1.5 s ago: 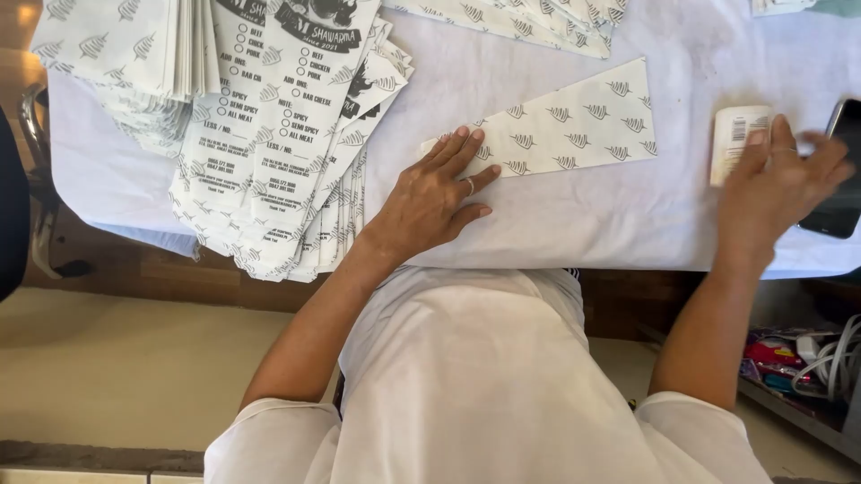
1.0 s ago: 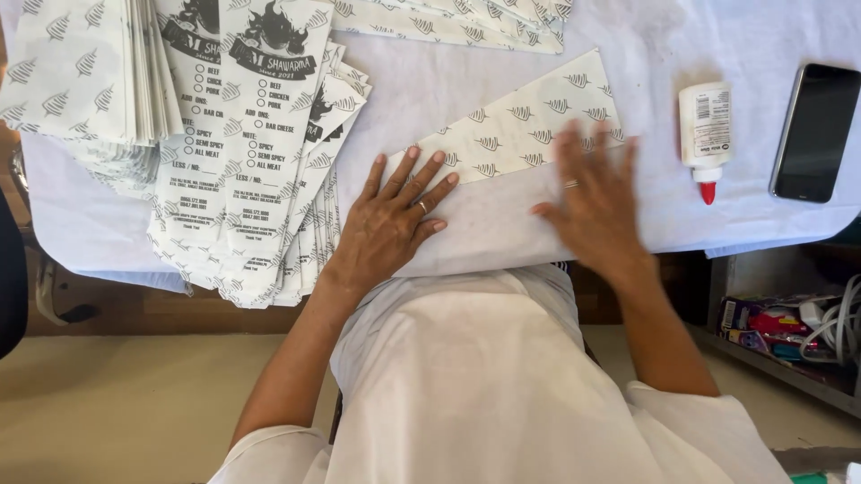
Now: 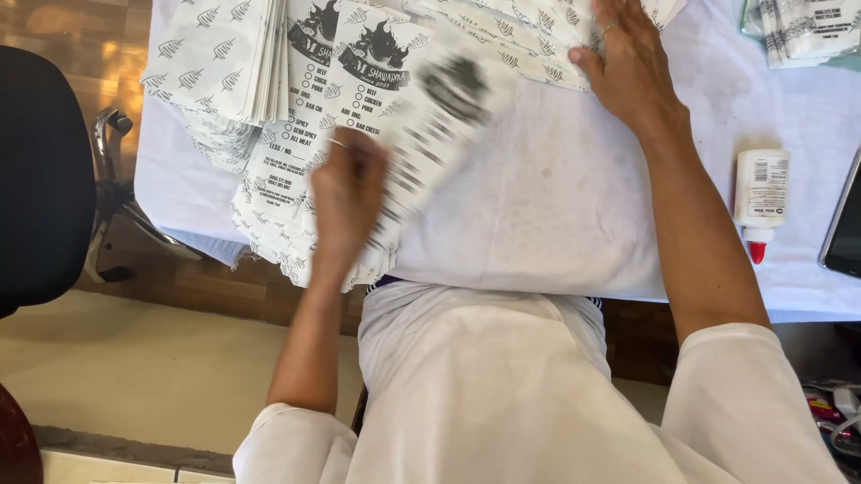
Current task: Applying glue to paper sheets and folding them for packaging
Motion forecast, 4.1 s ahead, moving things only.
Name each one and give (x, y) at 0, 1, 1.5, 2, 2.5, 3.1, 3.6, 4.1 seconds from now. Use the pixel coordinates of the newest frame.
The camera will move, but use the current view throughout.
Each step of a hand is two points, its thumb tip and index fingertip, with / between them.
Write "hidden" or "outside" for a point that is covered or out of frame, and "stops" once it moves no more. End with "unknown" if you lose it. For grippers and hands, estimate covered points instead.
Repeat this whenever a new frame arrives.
white glue bottle with red tip: (761, 196) (774, 199) (640, 181) (777, 188) (685, 182) (519, 179) (740, 178) (748, 182)
printed paper shawarma wrapper: (565, 19) (576, 50) stops
printed paper shawarma wrapper: (424, 134) (571, 158) (569, 160) (578, 160) (574, 159) (574, 143) (568, 159) (574, 156)
left hand: (377, 151)/(371, 154) (506, 194)/(509, 184) (500, 159)/(490, 165) (501, 157)/(492, 162) (500, 154)/(493, 162) (492, 147)/(491, 151) (486, 217)/(506, 195) (493, 219)/(516, 200)
right hand: (576, 51)/outside (758, 195)/(786, 188) (621, 191)/(657, 177) (768, 186)/(803, 199) (676, 185)/(714, 188) (511, 193)/(539, 174) (759, 156)/(772, 152) (500, 248)/(538, 178)

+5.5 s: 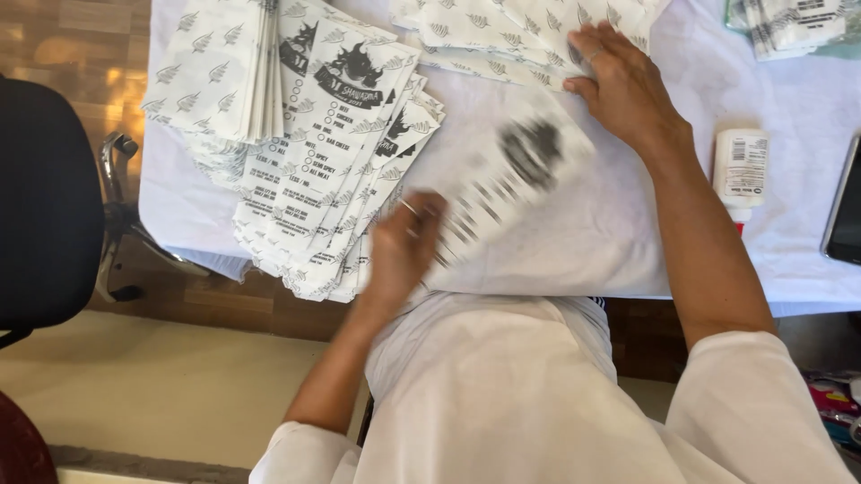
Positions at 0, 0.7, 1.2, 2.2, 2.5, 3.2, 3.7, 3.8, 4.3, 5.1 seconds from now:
white glue bottle with red tip: (740, 172) (739, 172) (748, 175) (763, 172) (760, 171) (555, 173) (643, 149) (716, 147) (748, 169) (748, 169)
printed paper shawarma wrapper: (552, 30) (546, 54) stops
printed paper shawarma wrapper: (482, 195) (555, 148) (562, 160) (578, 153) (579, 152) (569, 134) (559, 149) (569, 149) (567, 148) (560, 146)
left hand: (434, 212)/(442, 211) (491, 178)/(498, 147) (506, 166)/(504, 166) (508, 152)/(495, 159) (508, 151)/(497, 157) (503, 140)/(492, 155) (493, 171)/(502, 163) (483, 185)/(500, 180) (495, 175)/(482, 187) (484, 198)/(491, 183)
right hand: (572, 84)/(576, 33) (725, 183)/(802, 149) (743, 185)/(770, 164) (753, 173)/(786, 176) (751, 172)/(782, 171) (547, 182)/(573, 173) (645, 149)/(666, 134) (728, 136)/(749, 132) (639, 181)/(634, 182) (583, 214)/(583, 175)

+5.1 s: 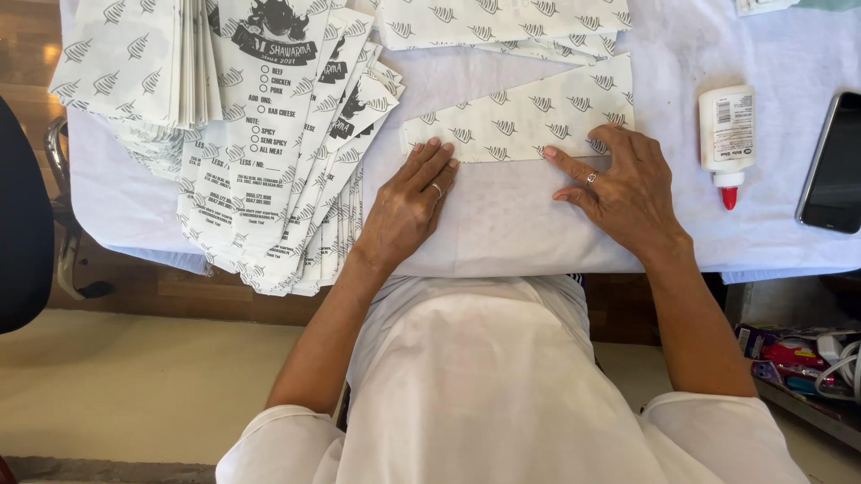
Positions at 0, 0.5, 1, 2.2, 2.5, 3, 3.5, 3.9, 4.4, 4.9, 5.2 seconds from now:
white glue bottle with red tip: (727, 136) (727, 136) (727, 136) (727, 136) (727, 136) (727, 136) (727, 136) (727, 136) (783, 145) (603, 160) (740, 157)
printed paper shawarma wrapper: (527, 120) (527, 119) (532, 121) (531, 122) (526, 124) (502, 3) (522, 18) stops
printed paper shawarma wrapper: (264, 110) (264, 110) (264, 110) (264, 110) (264, 110) (524, 195) (537, 98) (537, 148) (541, 134) stops
printed paper shawarma wrapper: hidden hidden hidden hidden hidden (262, 114) (280, 110) (260, 112) stops
left hand: (451, 178)/(458, 161) (479, 190)/(480, 155) (491, 199)/(492, 158) (544, 180)/(491, 100) (499, 207)/(417, 139) (517, 241)/(529, 193) (260, 111)/(259, 111) (356, 150)/(350, 130) (472, 181)/(471, 152) (456, 139)/(450, 142) (455, 137)/(447, 143)
right hand: (556, 191)/(555, 148) (557, 183)/(553, 151) (510, 217)/(518, 157) (553, 156)/(565, 79) (562, 163)/(622, 70) (540, 48)/outside (589, 120)/(570, 113) (708, 126)/(727, 116) (747, 147)/(777, 133) (578, 172)/(613, 153) (719, 155)/(757, 154)

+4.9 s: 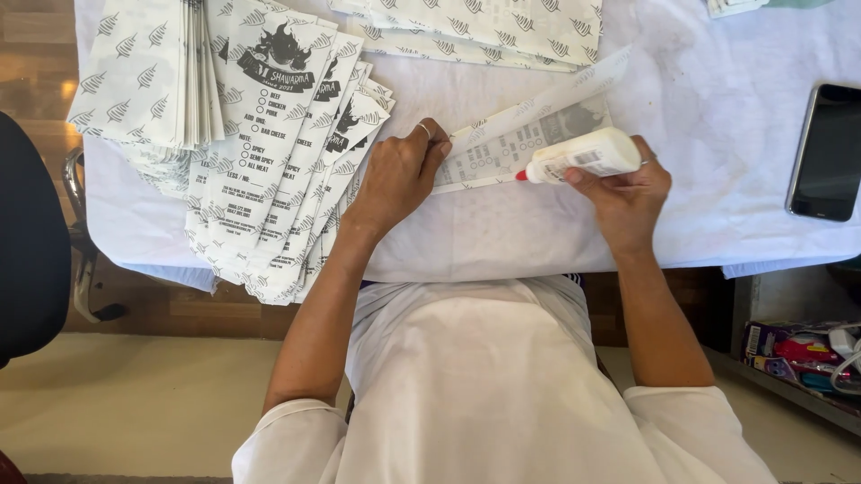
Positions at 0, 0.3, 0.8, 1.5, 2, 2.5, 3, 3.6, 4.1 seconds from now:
white glue bottle with red tip: (584, 157) (716, 148) (677, 148) (466, 171) (696, 117) (693, 125) stops
left hand: (443, 146)/(438, 148) (443, 144)/(435, 150) (440, 141)/(436, 148) (432, 136)/(434, 140) (453, 194)/(455, 176) (424, 192)/(426, 189) (415, 196)/(425, 194) (431, 211)/(430, 196) (508, 156)/(504, 128)
right hand: (564, 172)/(596, 151) (698, 148)/(736, 145) (663, 151)/(695, 140) (459, 187)/(480, 165) (707, 103)/(728, 109) (580, 163)/(579, 165) (582, 157)/(567, 161) (468, 167)/(457, 146) (519, 174)/(505, 119)

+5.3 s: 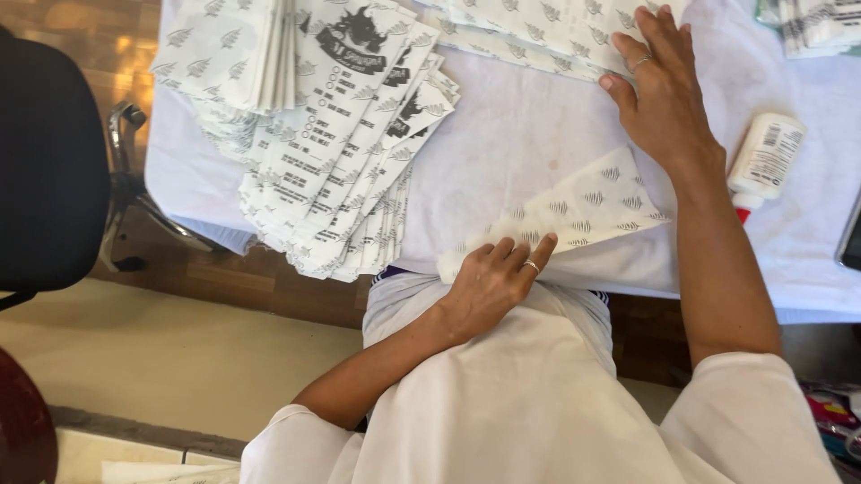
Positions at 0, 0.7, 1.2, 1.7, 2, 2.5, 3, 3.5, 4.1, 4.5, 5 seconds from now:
white glue bottle with red tip: (763, 161) (763, 161) (775, 166) (640, 177) (712, 181) (756, 190) (585, 173) (538, 160) (758, 151) (763, 164) (763, 164)
printed paper shawarma wrapper: (572, 27) (587, 36) (587, 36) (587, 36) (587, 36) (587, 36) hidden hidden hidden hidden hidden
printed paper shawarma wrapper: (565, 215) (581, 149) (583, 152) (582, 153) (589, 152) (588, 152) (589, 136) (589, 134) (576, 149) stops
left hand: (504, 257)/(549, 236) (348, 126)/(339, 118) (511, 181)/(516, 169) (506, 143)/(496, 150) (507, 141)/(498, 148) (506, 140)/(494, 149) (502, 135)/(496, 147) (499, 138)/(495, 148) (484, 179)/(480, 174) (471, 182)/(479, 180) (469, 184)/(480, 182)
right hand: (608, 76)/(620, 35) (616, 197)/(618, 175) (752, 178)/(773, 162) (617, 187)/(651, 177) (689, 185)/(730, 173) (741, 188)/(778, 185) (572, 180)/(598, 170) (525, 169)/(549, 157) (761, 142)/(763, 133) (634, 179)/(633, 181) (634, 178)/(635, 182)

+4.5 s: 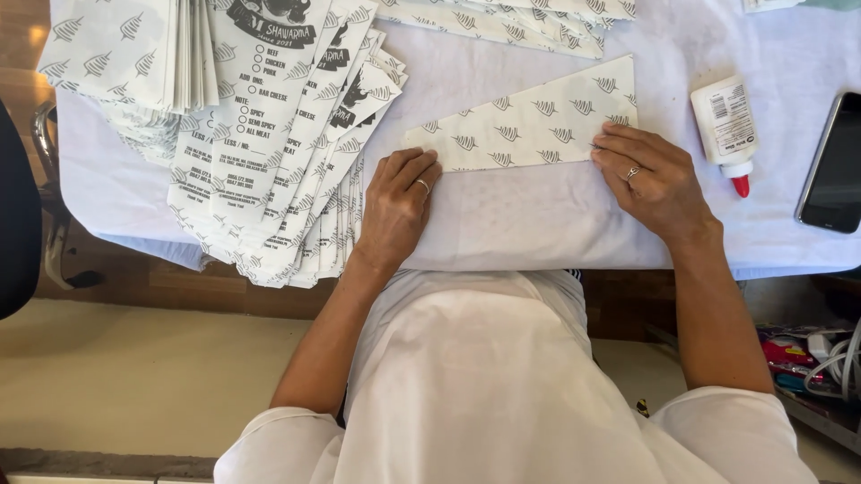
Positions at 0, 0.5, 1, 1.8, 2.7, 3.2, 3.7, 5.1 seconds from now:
printed paper shawarma wrapper: (533, 126) (536, 127) (535, 124) (533, 128) (539, 128) (539, 124) (529, 125) outside
printed paper shawarma wrapper: (254, 81) (254, 81) (254, 81) (254, 81) (254, 81) (254, 81) (254, 81) (555, 130)
left hand: (427, 168)/(435, 166) (425, 171)/(436, 167) (458, 189)/(463, 169) (520, 118)/(521, 95) (511, 190)/(519, 154) (515, 206)/(515, 158) (465, 192)/(440, 181) (485, 174)/(488, 148)
right hand: (597, 152)/(596, 155) (597, 151)/(598, 156) (595, 154)/(569, 160) (545, 158)/(560, 75) (502, 258)/(526, 151) (564, 215)/(608, 139) (607, 158)/(616, 139) (715, 162)/(778, 115)

